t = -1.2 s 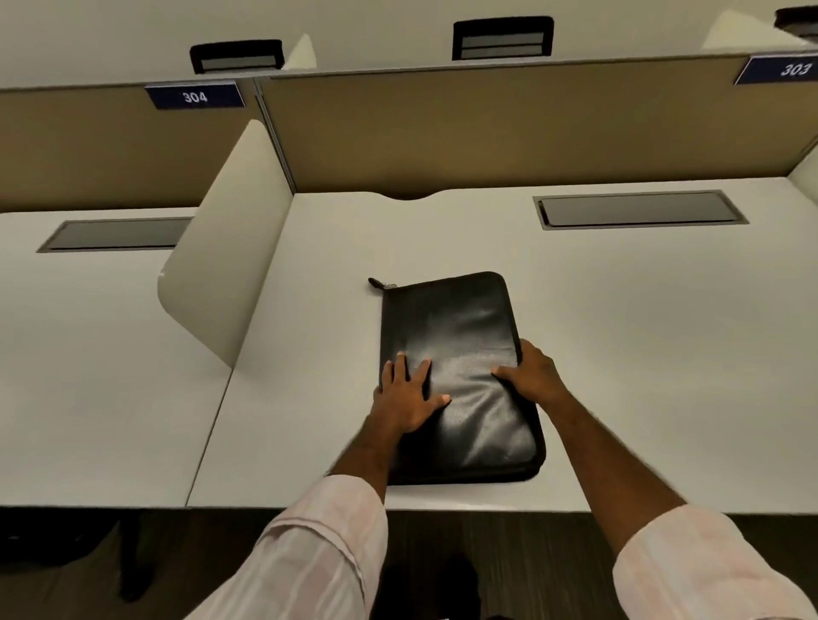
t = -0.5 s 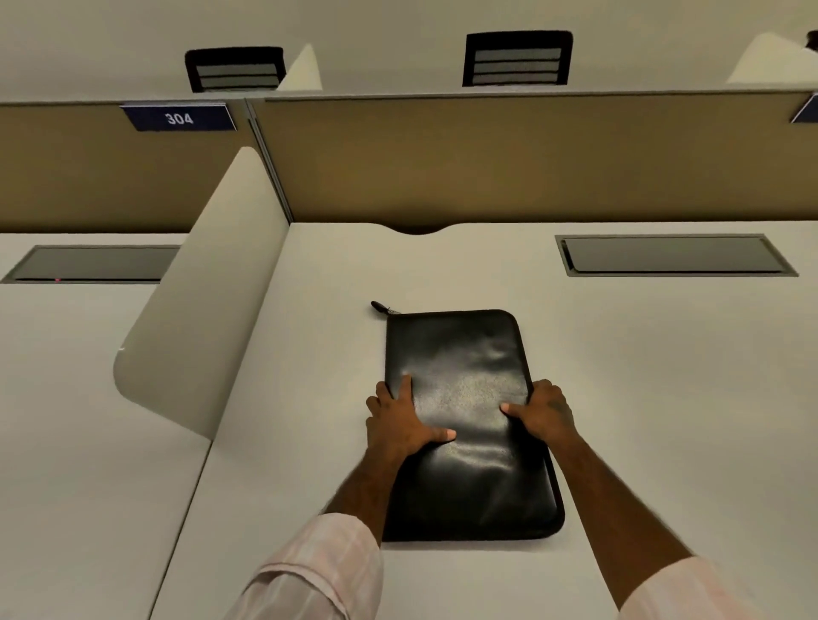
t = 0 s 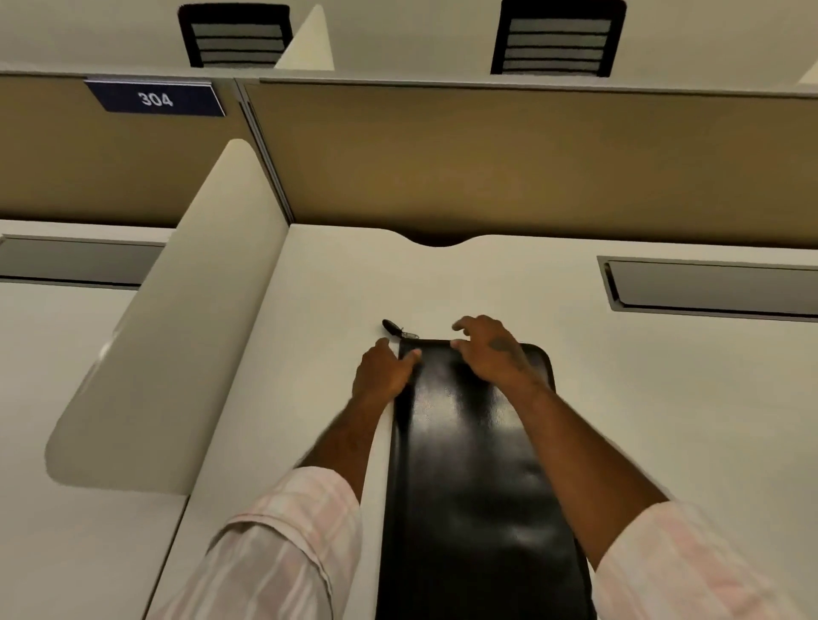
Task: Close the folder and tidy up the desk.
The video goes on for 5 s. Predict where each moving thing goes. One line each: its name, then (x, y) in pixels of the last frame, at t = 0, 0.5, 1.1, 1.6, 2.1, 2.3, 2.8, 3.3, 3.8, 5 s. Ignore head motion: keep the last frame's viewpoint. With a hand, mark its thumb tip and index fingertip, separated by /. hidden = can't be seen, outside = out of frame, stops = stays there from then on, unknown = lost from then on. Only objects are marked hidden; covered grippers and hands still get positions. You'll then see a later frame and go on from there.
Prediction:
black leather zip folder: (479, 468) (479, 460) (479, 452) (480, 466) (491, 420) (521, 386) (476, 213) (463, 184) (474, 214) (509, 411)
left hand: (419, 348)/(389, 345) (396, 323)/(393, 336) (384, 327)/(386, 336) (413, 340)/(393, 377) (436, 414)/(431, 410) (446, 375)/(435, 366) (390, 227)/(387, 237) (382, 203)/(374, 225) (385, 207)/(375, 241) (464, 388)/(439, 385)
right hand: (455, 339)/(457, 325) (417, 330)/(413, 330) (499, 331)/(486, 332) (567, 374)/(565, 378) (601, 276)/(599, 283) (654, 227)/(653, 228) (734, 295)/(721, 304) (597, 351)/(604, 351) (619, 371)/(613, 354) (603, 415)/(606, 403)

